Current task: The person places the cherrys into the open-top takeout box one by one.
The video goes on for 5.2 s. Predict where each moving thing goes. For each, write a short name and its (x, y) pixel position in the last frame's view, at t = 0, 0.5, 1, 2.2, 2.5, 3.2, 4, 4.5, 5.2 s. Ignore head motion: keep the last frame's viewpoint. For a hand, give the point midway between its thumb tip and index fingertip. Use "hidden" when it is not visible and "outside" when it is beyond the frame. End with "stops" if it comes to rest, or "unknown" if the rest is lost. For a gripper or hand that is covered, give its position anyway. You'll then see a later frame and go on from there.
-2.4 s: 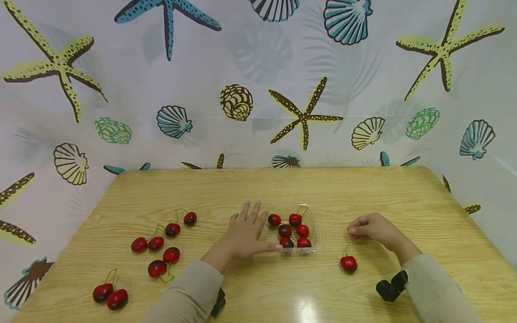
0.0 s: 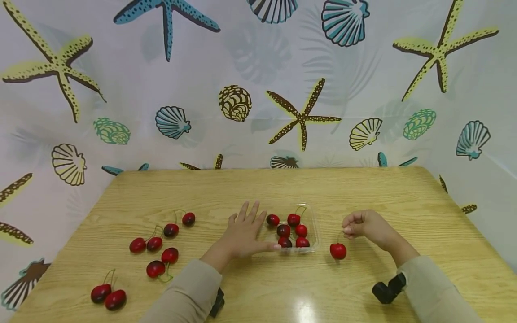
single red cherry with stem: (338, 251) (333, 236) (321, 228) (296, 233) stops
right hand: (321, 222) (317, 208) (308, 201) (286, 206) (282, 207) (278, 208) (280, 204) (285, 205) (280, 213)

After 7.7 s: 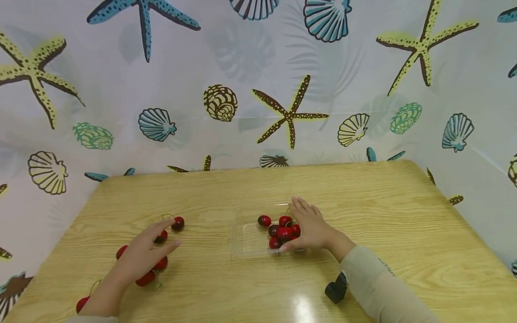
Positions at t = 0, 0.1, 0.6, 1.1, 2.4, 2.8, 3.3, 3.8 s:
pair of red cherries with joined stems: (84, 305) (84, 305) (84, 305) (84, 305) (84, 305) (93, 309) (92, 310) (96, 307)
left hand: (174, 222) (171, 223) (154, 228) (134, 233) (115, 264) (110, 265) (107, 270) (106, 268)

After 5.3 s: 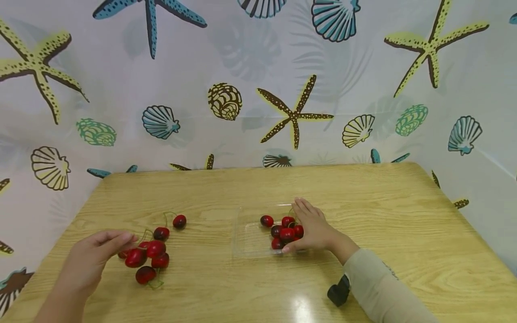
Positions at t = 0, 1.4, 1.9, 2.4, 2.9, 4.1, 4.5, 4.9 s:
pair of red cherries with joined stems: (146, 254) (228, 235) (245, 232) (254, 234) (259, 238) (259, 245) stops
left hand: (135, 226) (212, 210) (228, 208) (238, 210) (245, 214) (248, 223) stops

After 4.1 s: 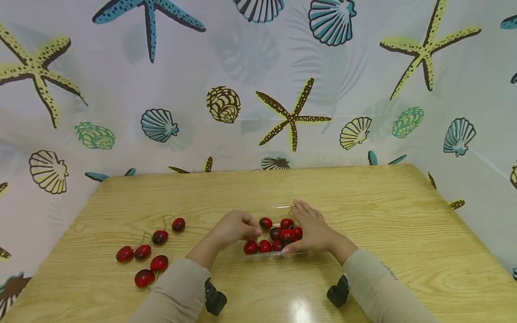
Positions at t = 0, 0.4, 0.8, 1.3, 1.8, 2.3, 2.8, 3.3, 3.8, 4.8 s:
left hand: (247, 225) (246, 225) (246, 221) (236, 215) (220, 212) (200, 213) (181, 218) (163, 220) (145, 216) (138, 221)

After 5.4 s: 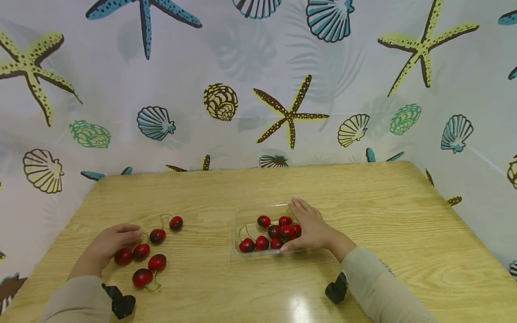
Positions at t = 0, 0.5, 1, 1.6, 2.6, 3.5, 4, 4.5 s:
pair of red cherries with joined stems: (132, 254) (132, 256) (133, 256) (135, 253) (163, 231) (206, 224) (224, 227) (239, 228)
left hand: (139, 223) (141, 224) (138, 224) (136, 223) (156, 201) (196, 196) (215, 199) (227, 200)

